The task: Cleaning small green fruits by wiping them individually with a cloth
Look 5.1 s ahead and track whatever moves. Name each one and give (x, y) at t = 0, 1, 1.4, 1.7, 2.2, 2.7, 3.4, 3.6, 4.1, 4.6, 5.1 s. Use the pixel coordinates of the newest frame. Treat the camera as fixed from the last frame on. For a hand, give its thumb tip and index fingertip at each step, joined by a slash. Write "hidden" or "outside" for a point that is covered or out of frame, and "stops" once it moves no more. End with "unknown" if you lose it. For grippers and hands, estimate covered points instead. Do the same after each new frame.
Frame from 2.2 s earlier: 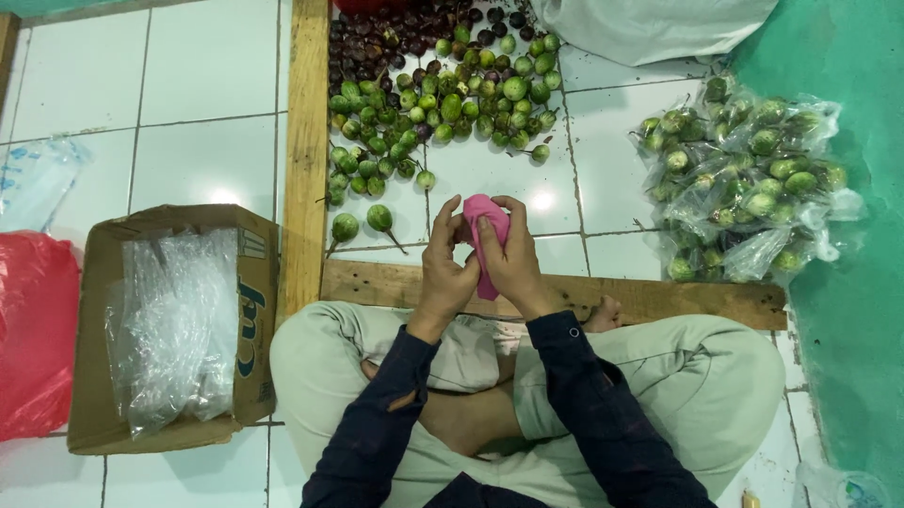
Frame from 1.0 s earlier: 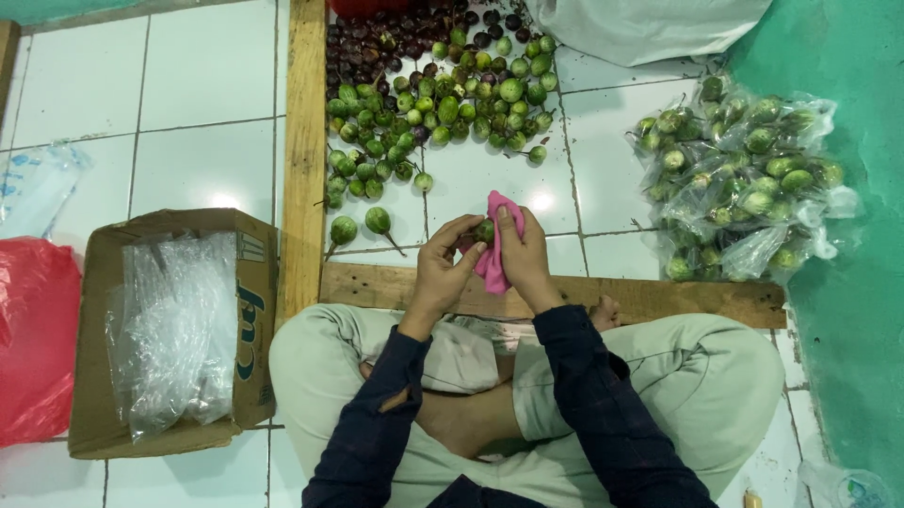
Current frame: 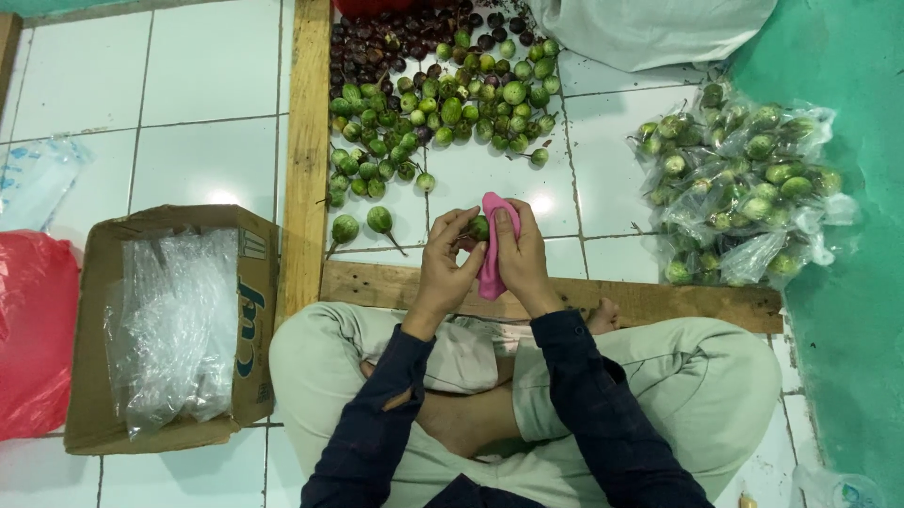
pink cloth: (494, 240) (492, 242) (481, 260) (493, 234) (489, 246) (487, 232) (496, 247) (494, 248) (491, 244) (506, 243) (483, 238)
small round green fruit: (479, 227) (474, 231) (441, 206) (462, 213) (474, 225) (480, 228) (487, 233) stops
left hand: (481, 243)/(475, 206) (479, 242)/(475, 213) (444, 218)/(436, 190) (468, 226)/(455, 197) (476, 242)/(474, 215) (484, 243)/(477, 216) (490, 244)/(482, 218) (494, 248)/(484, 223) (487, 252)/(480, 224) (492, 252)/(489, 225) (481, 250)/(479, 228)
right hand: (497, 209)/(493, 204) (487, 215)/(483, 200) (465, 240)/(461, 223) (499, 211)/(516, 177) (493, 215)/(486, 216) (483, 216)/(492, 189) (507, 207)/(492, 231) (503, 209)/(489, 225) (478, 224)/(485, 223) (502, 208)/(496, 227) (470, 223)/(482, 199)

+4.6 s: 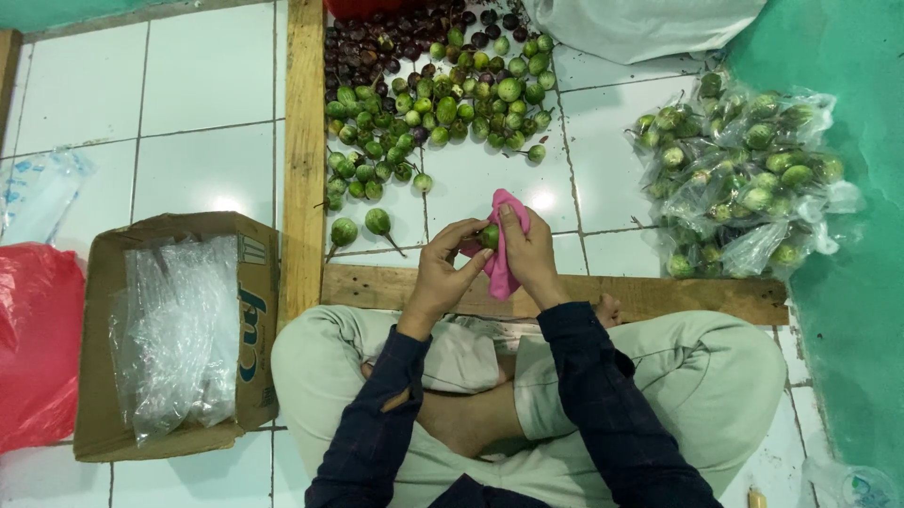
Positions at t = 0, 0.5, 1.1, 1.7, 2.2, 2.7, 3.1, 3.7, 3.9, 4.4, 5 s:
pink cloth: (506, 241) (483, 237) (501, 240) (487, 240) (504, 243) (486, 240) (504, 238) (476, 230) (495, 229) (481, 238) (472, 234)
left hand: (491, 250)/(487, 224) (480, 249)/(478, 227) (491, 247)/(487, 219) (481, 252)/(456, 200) (494, 251)/(473, 202) (485, 246)/(479, 227) (490, 246)/(479, 221) (461, 235)/(464, 235) (464, 235)/(470, 230) (478, 240)/(465, 214) (462, 233)/(455, 220)
right hand: (501, 207)/(496, 225) (469, 222)/(481, 198) (502, 207)/(495, 228) (469, 224)/(474, 201) (492, 207)/(486, 227) (471, 223)/(480, 213) (500, 208)/(503, 215) (465, 226)/(471, 207) (496, 208)/(491, 209) (478, 216)/(473, 199) (470, 225)/(473, 197)

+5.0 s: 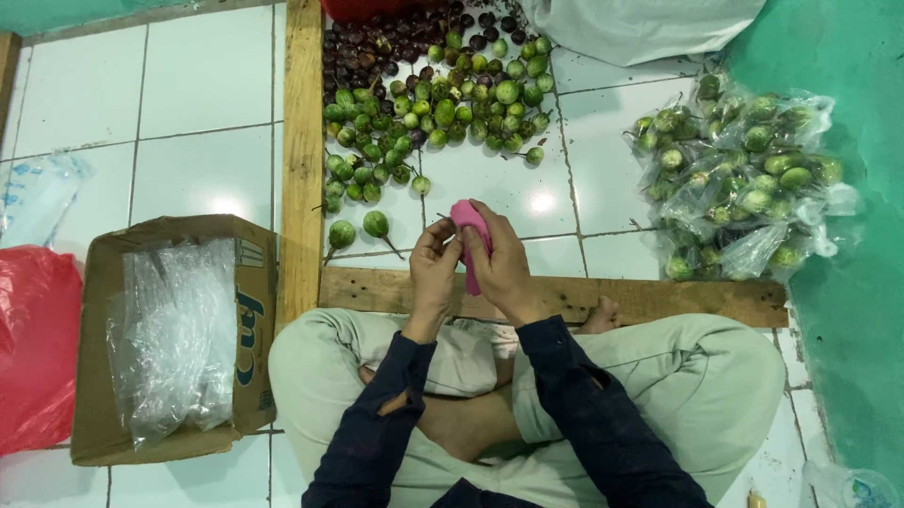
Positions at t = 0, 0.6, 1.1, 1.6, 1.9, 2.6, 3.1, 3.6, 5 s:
pink cloth: (470, 237) (482, 239) (494, 238) (483, 241) (486, 239) (489, 240) (480, 241) (489, 237) (488, 243)
left hand: (460, 235)/(453, 222) (476, 245)/(470, 228) (487, 246)/(479, 220) (481, 243)/(462, 209) (480, 246)/(470, 217) (480, 245)/(471, 218) (472, 246)/(470, 219) (475, 244)/(473, 217) (480, 248)/(457, 209)
right hand: (469, 227)/(471, 200) (490, 215)/(483, 202) (506, 209)/(492, 213) (478, 219)/(473, 202) (493, 212)/(479, 201) (484, 217)/(481, 211) (475, 223)/(478, 208) (487, 218)/(487, 210) (474, 233)/(475, 214)

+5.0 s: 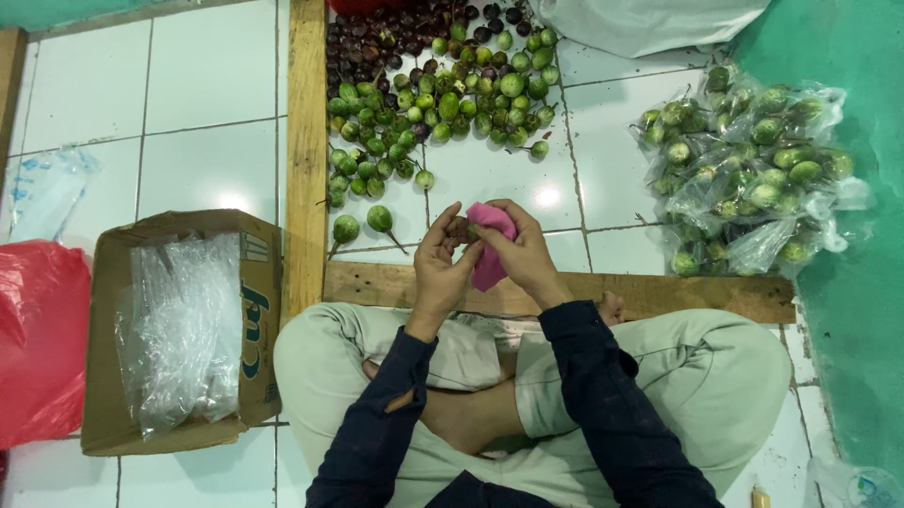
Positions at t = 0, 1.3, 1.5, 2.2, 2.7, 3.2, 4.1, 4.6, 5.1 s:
pink cloth: (490, 238) (454, 230) (459, 237) (480, 244) (481, 244) (475, 239) (488, 241) (488, 246) (481, 241)
small round green fruit: (472, 230) (437, 210) (433, 210) (462, 228) (463, 229) (466, 228) stops
left hand: (482, 243)/(459, 204) (431, 214)/(438, 210) (422, 216)/(430, 214) (451, 226)/(459, 230) (453, 228)/(461, 224) (460, 232)/(465, 213) (476, 237)/(471, 214) (475, 242)/(456, 201) (474, 242)/(455, 204)
right hand: (476, 228)/(477, 209) (446, 244)/(445, 221) (453, 248)/(449, 228) (476, 218)/(470, 202) (477, 221)/(469, 205) (464, 228)/(464, 200) (489, 211)/(481, 206) (479, 216)/(473, 208) (467, 231)/(463, 203)

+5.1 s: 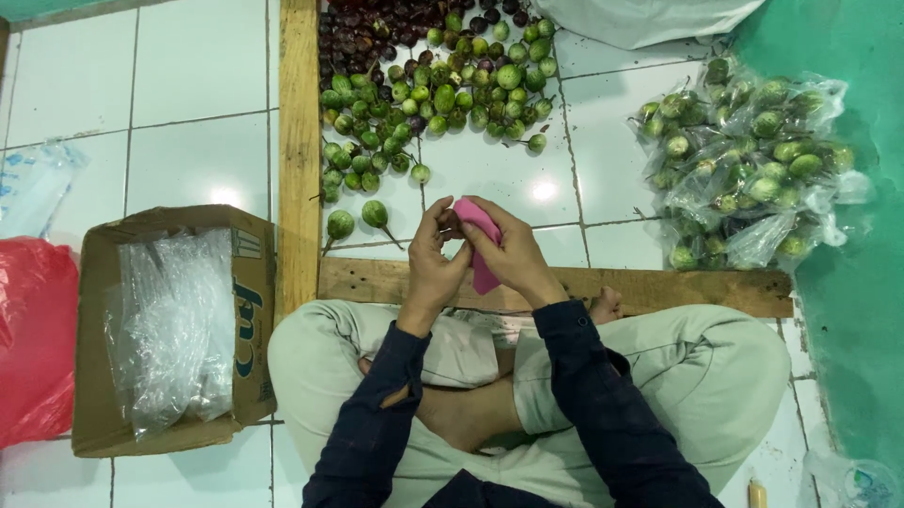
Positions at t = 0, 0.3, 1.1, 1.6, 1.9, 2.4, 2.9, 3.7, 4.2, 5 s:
pink cloth: (479, 237) (487, 237) (495, 234) (482, 234) (493, 232) (487, 234) (471, 228) (486, 237) (520, 250) (553, 263)
small round green fruit: (470, 223) (471, 222) (480, 224) (477, 221) (476, 219) (469, 223) (469, 225) (470, 228) (507, 240) (508, 242)
left hand: (472, 238)/(452, 200) (477, 233)/(466, 210) (483, 236)/(471, 212) (478, 238)/(467, 208) (472, 232)/(467, 206) (458, 228)/(465, 218) (454, 222)/(458, 209) (462, 227)/(468, 209) (495, 244)/(491, 218) (513, 252)/(496, 234)
right hand: (465, 226)/(461, 198) (478, 214)/(473, 198) (492, 205)/(488, 193) (471, 222)/(469, 198) (494, 207)/(490, 189) (482, 211)/(477, 193) (460, 227)/(464, 189) (478, 212)/(479, 202) (514, 225)/(520, 225) (547, 240)/(557, 237)

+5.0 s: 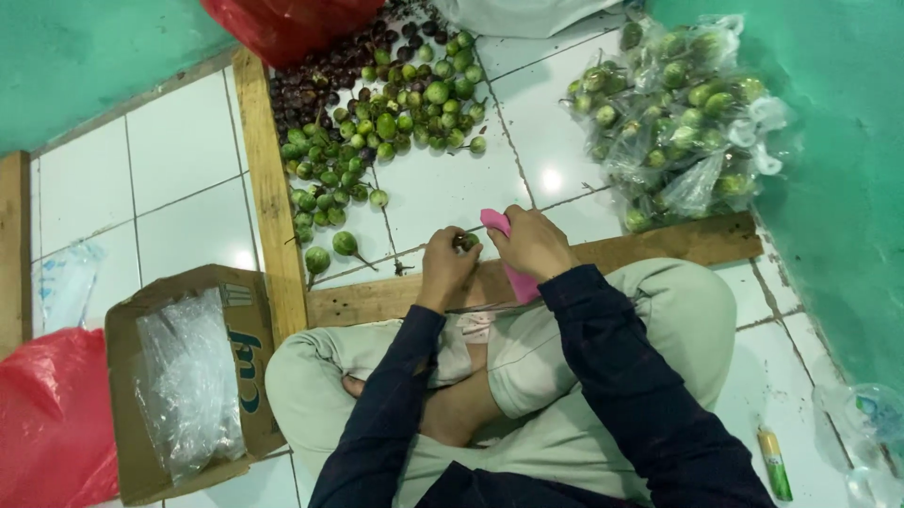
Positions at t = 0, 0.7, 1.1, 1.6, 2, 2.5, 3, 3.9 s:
pink cloth: (508, 251) (510, 220) (488, 203) (480, 210) (453, 208) (453, 248) (426, 250) (443, 249)
small yellow-green fruit: (359, 190) (359, 190) (359, 190) (367, 193) (427, 199) hidden hidden (430, 239)
pale green fruit with stem: (379, 199) (379, 199) (379, 199) (381, 203) (352, 191) stops
left hand: (482, 249)/(465, 235) (445, 262)/(433, 237) (390, 222)/(373, 206) (391, 206)/(378, 195) (438, 211)/(421, 192) (447, 258)/(436, 238) (441, 245)/(429, 228) (443, 253)/(427, 224)
right hand: (495, 231)/(509, 226) (498, 199)/(507, 188) (484, 183)/(486, 165) (475, 189)/(476, 178) (459, 186)/(448, 160) (438, 227)/(436, 216) (419, 239)/(419, 213) (430, 224)/(428, 222)

